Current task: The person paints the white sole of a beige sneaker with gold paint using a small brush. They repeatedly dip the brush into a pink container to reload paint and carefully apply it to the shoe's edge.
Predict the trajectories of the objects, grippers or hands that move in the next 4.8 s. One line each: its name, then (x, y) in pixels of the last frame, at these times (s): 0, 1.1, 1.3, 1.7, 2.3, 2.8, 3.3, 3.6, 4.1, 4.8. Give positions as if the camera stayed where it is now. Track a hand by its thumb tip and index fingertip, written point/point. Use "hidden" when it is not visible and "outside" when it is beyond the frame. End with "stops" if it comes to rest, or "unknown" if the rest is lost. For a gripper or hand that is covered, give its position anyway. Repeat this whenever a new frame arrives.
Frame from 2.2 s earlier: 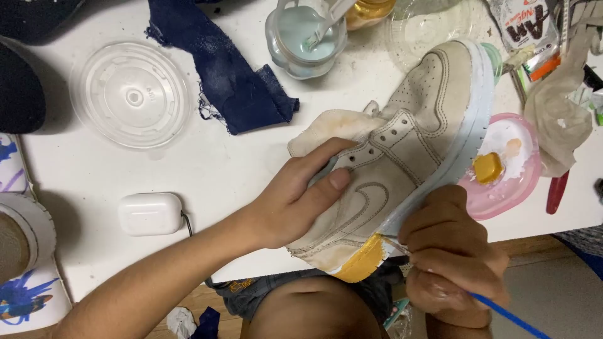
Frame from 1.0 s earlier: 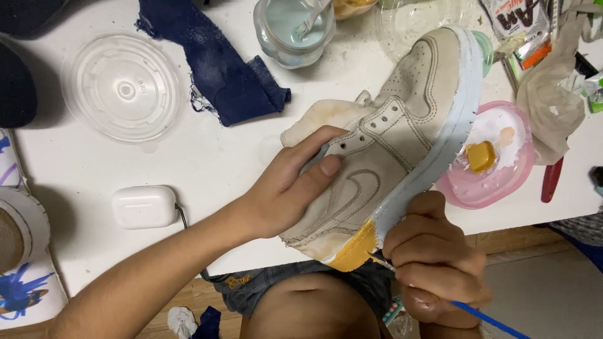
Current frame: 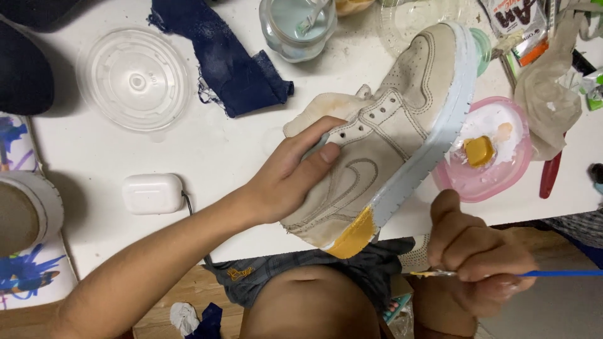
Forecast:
beige sneaker with partly gold sole: (388, 143) (346, 218) (344, 209) (359, 179) (358, 168) (356, 173) (348, 171) (348, 169) (344, 168) (337, 164)
small blue-handled paintbrush: (518, 274) (581, 313) (580, 302) outside (582, 187) (581, 198) (416, 289) (382, 283) (399, 266) (387, 264)
left hand: (337, 145)/(358, 131) (340, 208)/(366, 179) (332, 195)/(356, 185) (337, 158)/(355, 148) (325, 149)/(346, 133) (334, 164)/(359, 142) (332, 175)/(361, 127) (329, 171)/(362, 126) (324, 169)/(363, 129) (314, 167)/(359, 127)
right hand: (513, 283)/(468, 275) (585, 308)/(551, 293) (579, 298)/(546, 280) (596, 218)/(571, 212) (526, 159)/(512, 167) (568, 180)/(546, 190) (433, 297)/(421, 281) (393, 292)/(385, 277) (400, 276)/(394, 256) (364, 249)/(387, 267)

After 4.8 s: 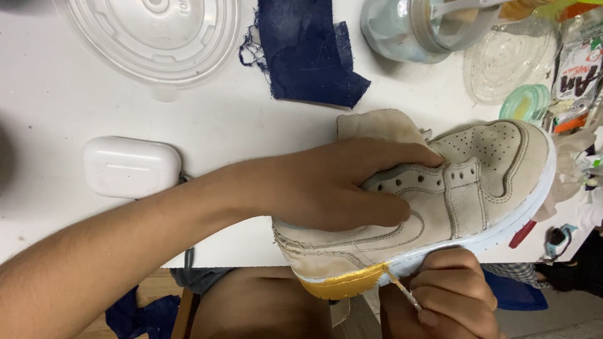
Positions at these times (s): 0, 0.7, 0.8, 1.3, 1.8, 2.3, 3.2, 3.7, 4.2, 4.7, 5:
beige sneaker with partly gold sole: (417, 204) (418, 204) (418, 204) (418, 205) (417, 204) (418, 204) (432, 213) (432, 211) stops
small blue-handled paintbrush: (424, 315) (420, 314) (421, 315) (419, 314) (427, 314) (431, 315) (574, 294) (573, 283) stops
right hand: (399, 292)/(421, 316) (373, 261)/(414, 317) (385, 279)/(415, 315) (392, 270)/(417, 317) (417, 304)/(425, 315) (408, 302)/(425, 315) (553, 253)/(529, 244) (548, 238)/(518, 233) (552, 239)/(520, 232) (550, 234)/(518, 229) (550, 232)/(517, 224)

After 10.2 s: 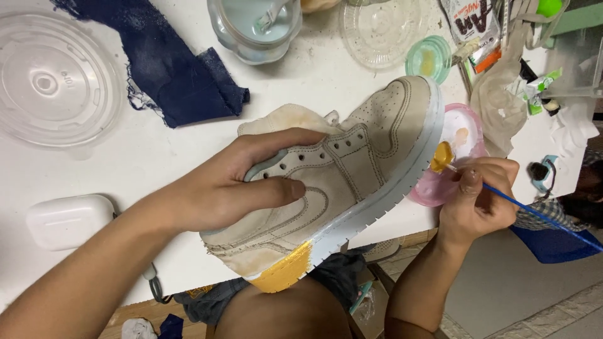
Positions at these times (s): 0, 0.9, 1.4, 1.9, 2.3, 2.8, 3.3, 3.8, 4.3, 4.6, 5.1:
beige sneaker with partly gold sole: (328, 185) (327, 184) (317, 184) stops
small blue-handled paintbrush: (521, 206) (523, 196) (369, 290) (363, 281) (370, 280) (354, 286) (363, 283) (360, 285) (353, 287) stops
right hand: (477, 170)/(463, 173) (504, 180)/(486, 183) (368, 292)/(364, 286) (365, 286)/(356, 278) (366, 284)/(360, 278) (353, 281)/(346, 281) (366, 282)/(354, 277) (354, 281)/(350, 278) stops

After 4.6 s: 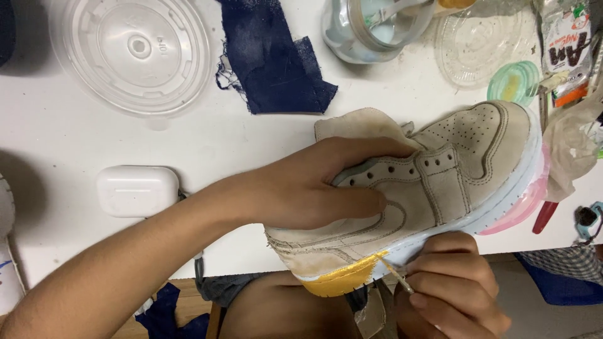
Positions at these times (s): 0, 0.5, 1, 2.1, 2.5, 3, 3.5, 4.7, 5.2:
small blue-handled paintbrush: (425, 308) (421, 309) (420, 309) (433, 307) (424, 306) (425, 309) (431, 307) (590, 251) (590, 250)
right hand: (422, 306)/(412, 297) (421, 303)/(408, 297) (416, 303)/(408, 296) (427, 311)/(417, 294) (416, 295)/(412, 293) (419, 294)/(415, 296) (437, 317)/(416, 294) (551, 208)/(539, 211) (559, 211)/(538, 210)

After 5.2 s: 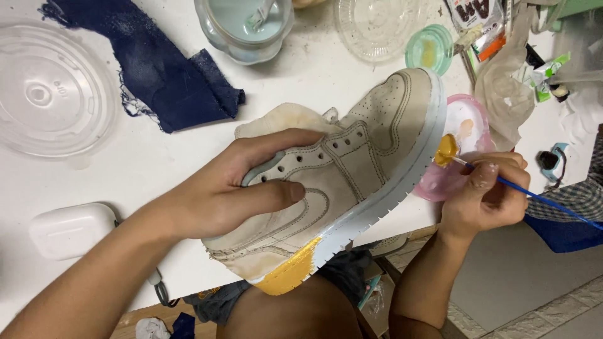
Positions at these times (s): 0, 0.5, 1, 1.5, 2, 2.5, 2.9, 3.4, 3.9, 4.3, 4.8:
small blue-handled paintbrush: (528, 193) (501, 246) (367, 285) (367, 285) (371, 282) (363, 287) (358, 290) (355, 292) (364, 286) (361, 288) (359, 291)
right hand: (491, 162)/(478, 165) (531, 273)/(493, 248) (376, 294)/(370, 282) (366, 278)/(364, 277) (370, 280)/(367, 274) (356, 280)/(360, 282) (351, 283)/(354, 287) (346, 289)/(353, 287) (374, 305)/(362, 284) (375, 320)/(359, 279) (362, 291)/(356, 291)

